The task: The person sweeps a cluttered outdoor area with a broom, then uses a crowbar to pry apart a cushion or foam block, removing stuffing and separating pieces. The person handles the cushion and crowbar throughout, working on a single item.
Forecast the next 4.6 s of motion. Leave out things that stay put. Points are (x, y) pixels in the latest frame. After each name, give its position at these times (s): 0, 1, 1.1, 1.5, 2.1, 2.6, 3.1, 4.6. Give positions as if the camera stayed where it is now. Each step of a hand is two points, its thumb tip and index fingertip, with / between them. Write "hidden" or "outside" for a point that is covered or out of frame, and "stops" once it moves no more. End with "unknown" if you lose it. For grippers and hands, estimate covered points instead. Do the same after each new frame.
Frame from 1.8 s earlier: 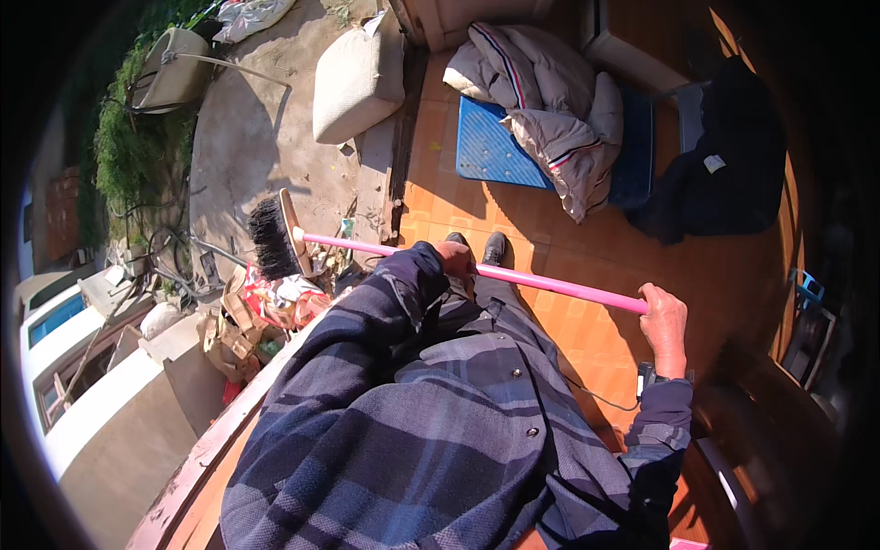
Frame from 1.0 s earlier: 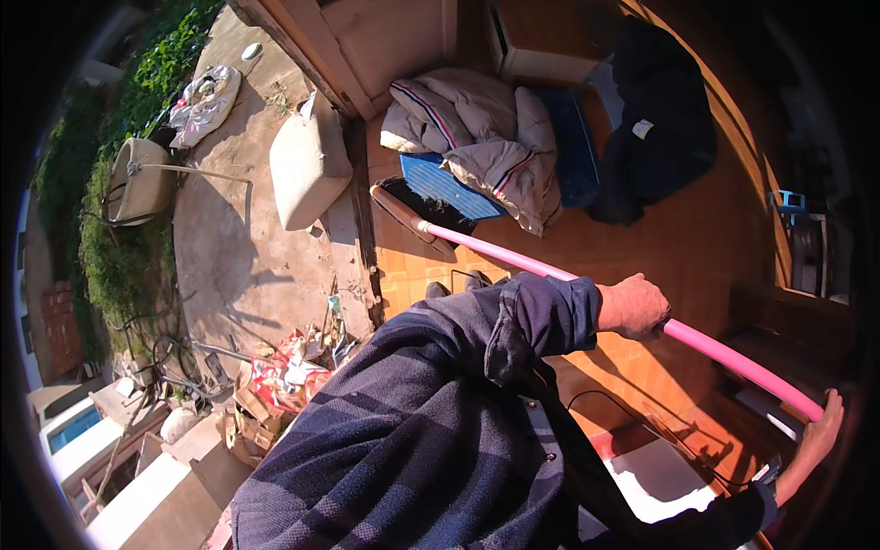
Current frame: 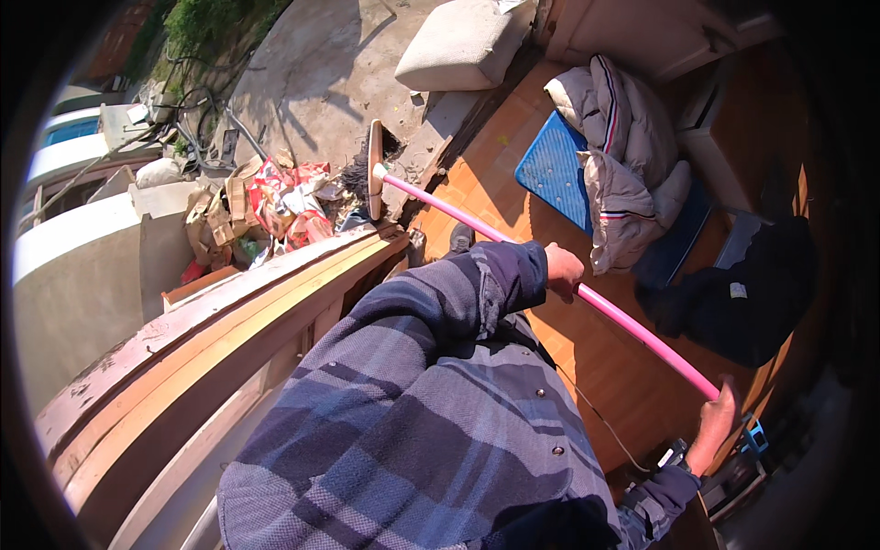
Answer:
pink-handled broom with black bristles: (516, 247) (502, 222) (511, 217) (553, 221) (520, 298) (476, 331) (480, 366) (547, 219)
left hand: (566, 303)/(563, 290) (542, 260)/(543, 251) (566, 259)/(566, 251) (642, 263)/(640, 252) (574, 280)/(565, 270) (530, 280)/(517, 278) (505, 347)/(501, 342) (630, 195)/(629, 194)
right hand: (720, 394)/(724, 376) (694, 340)/(693, 333) (711, 333)/(712, 326) (787, 296)/(788, 291) (702, 215)/(704, 218) (591, 101)/(582, 102) (526, 321)/(529, 319) unknown

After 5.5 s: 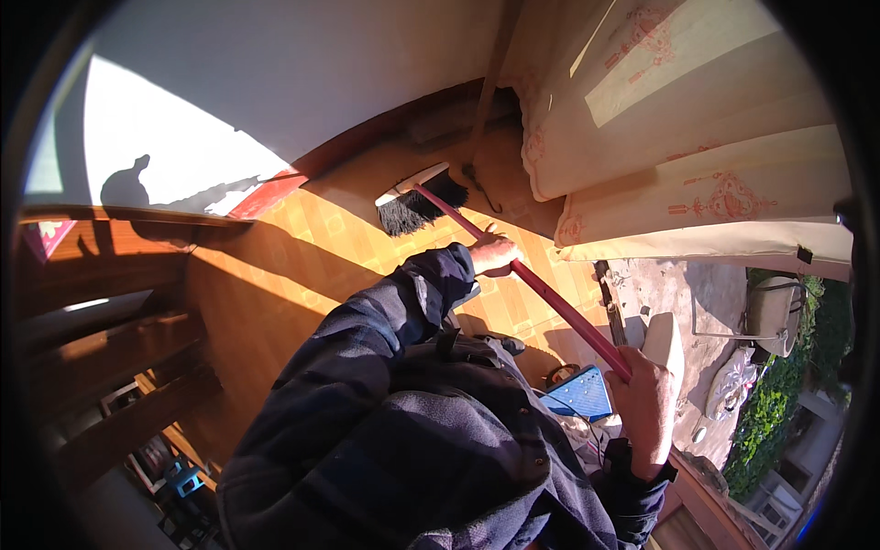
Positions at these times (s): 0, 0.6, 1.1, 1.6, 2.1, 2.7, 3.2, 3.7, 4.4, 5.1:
pink-handled broom with black bristles: (502, 254) (314, 119) (351, 95) (361, 93) (364, 88) hidden hidden hidden hidden hidden
left hand: (514, 277)/(512, 267) (313, 246)/(311, 249) (407, 378)/(412, 381) (463, 356)/(462, 356) (433, 378)/(427, 378) (543, 339)/(538, 340) (550, 261)/(549, 267) (571, 283)/(568, 285) (613, 299)/(613, 290) (673, 314)/(669, 302)
right hand: (610, 375)/(623, 353) (364, 54)/(383, 48) (335, 35)/(342, 37) (325, 31)/(334, 36) (435, 140)/(441, 139) (336, 212)/(332, 213) (336, 311)/(339, 304) (357, 338)/(359, 332) (397, 373)/(397, 368) (527, 417)/(525, 413)

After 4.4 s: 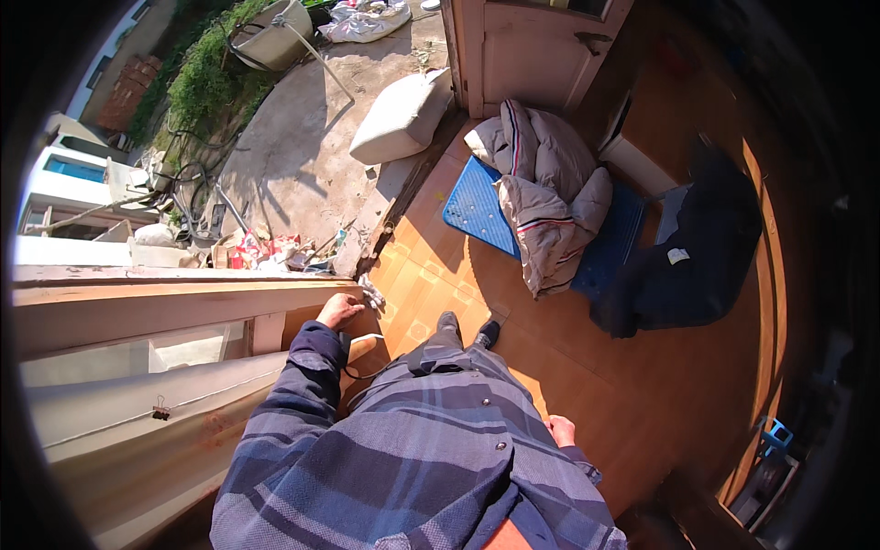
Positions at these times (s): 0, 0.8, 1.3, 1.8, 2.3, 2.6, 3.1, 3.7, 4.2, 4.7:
left hand: (364, 308)/(358, 308) (329, 221)/(325, 229) (300, 207)/(297, 219) (309, 203)/(311, 214) (320, 197)/(323, 208) (325, 214)/(329, 223) (319, 209)/(324, 220) (319, 215)/(324, 225) (320, 209)/(323, 217) (320, 182)/(324, 190)
right hand: (552, 416)/(548, 415) (523, 293)/(521, 295) (500, 66)/(506, 65) outside outside outside outside outside outside outside

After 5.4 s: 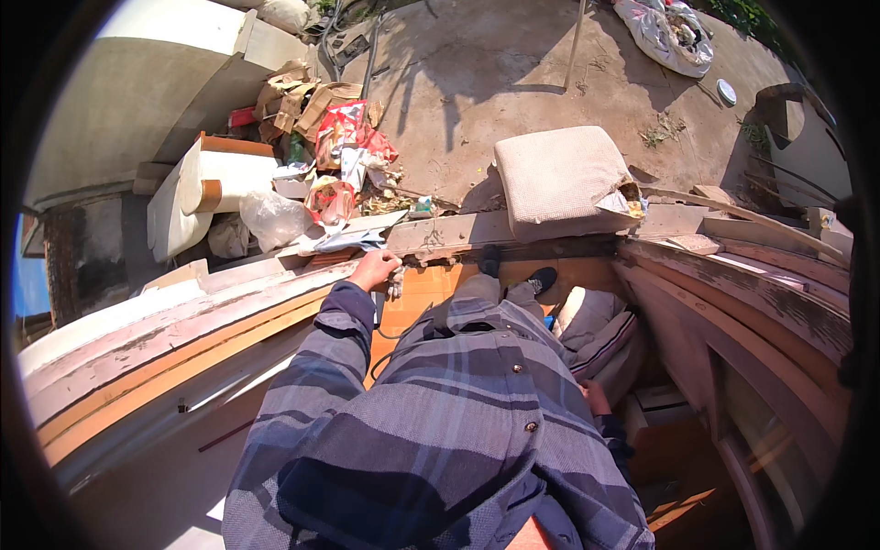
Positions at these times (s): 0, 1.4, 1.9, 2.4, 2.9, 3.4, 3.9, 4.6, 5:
left hand: (397, 263)/(395, 265) (356, 209)/(354, 213) (386, 196)/(375, 208) (386, 141)/(384, 153) (376, 230)/(378, 231) (446, 183)/(456, 184) (544, 155)/(541, 157) (520, 142)/(525, 137) (460, 121)/(466, 114)
right hand: (575, 382)/(577, 386) (552, 288)/(549, 293) (565, 292)/(563, 296) (600, 230)/(600, 231) (493, 57)/(498, 62) (455, 26)/(461, 26) (366, 84)/(370, 84) (361, 99)/(358, 96) (338, 162)/(338, 159)

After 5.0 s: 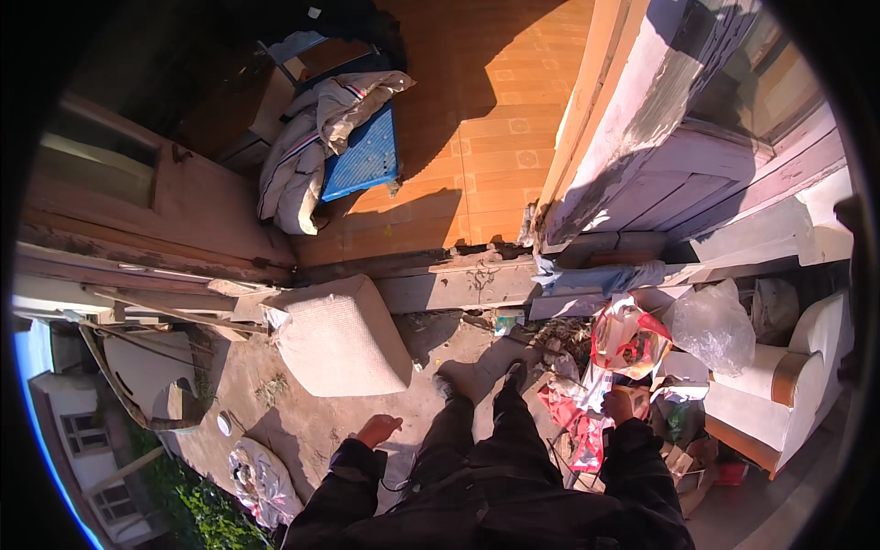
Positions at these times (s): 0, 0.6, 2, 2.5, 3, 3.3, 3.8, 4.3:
dark stick-like crowbar: hidden hidden (487, 343) (457, 367) (437, 383) (428, 364) (433, 354) (421, 367)
left hand: (401, 423)/(398, 430) (404, 472)/(400, 478) (396, 498)/(398, 506) (414, 411)/(418, 423) (443, 414)/(451, 421) (425, 438)/(420, 438) (400, 443)/(393, 437) (378, 439)/(370, 436)
right hand: (600, 400)/(601, 404) (528, 367)/(532, 357) (497, 361)/(495, 348) (472, 400)/(463, 374) (457, 416)/(444, 397) (476, 383)/(474, 371) (457, 319)/(455, 321) (450, 330)/(454, 340)

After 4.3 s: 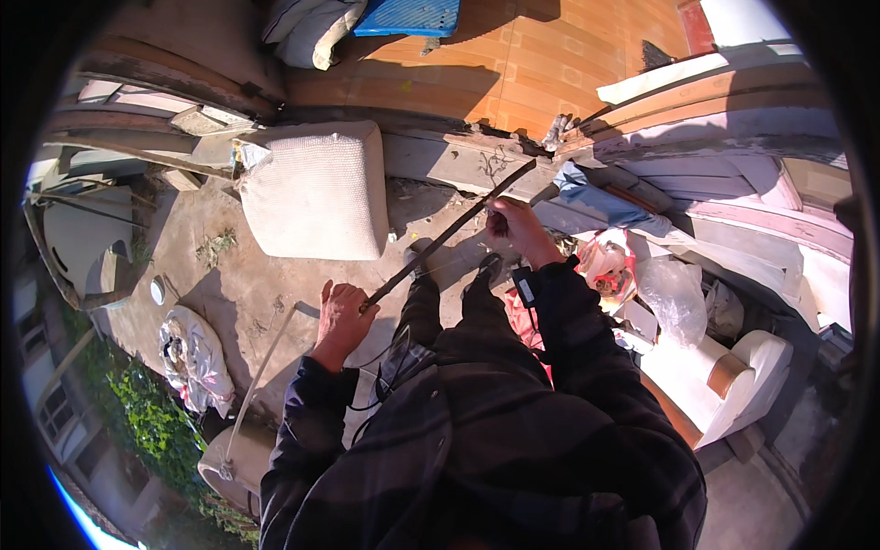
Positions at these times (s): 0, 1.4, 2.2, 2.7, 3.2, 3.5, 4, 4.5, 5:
torn cream cushion with brown underside: (314, 191) (314, 191) (314, 191) (314, 191) (304, 233) (316, 281) (324, 292) (319, 297) (314, 296)
dark stick-like crowbar: (448, 232) (414, 228) (336, 151) (334, 163) (333, 265) (387, 337) (367, 311) (354, 280) (332, 276)
left hand: (375, 311)/(365, 306) (407, 275)/(404, 297) (274, 327)/(274, 322) (283, 383)/(290, 386) (270, 342)/(271, 338) (281, 317)/(283, 315) (303, 323)/(303, 321) (294, 310)/(298, 327) (280, 303)/(282, 314)
right hand: (491, 200)/(490, 213) (542, 262)/(537, 272) (360, 178)/(365, 158) (352, 177)/(351, 159) (393, 289)/(376, 271) (401, 346)/(388, 331) (416, 361)/(429, 360) (373, 339)/(384, 334) (374, 325)/(382, 320)

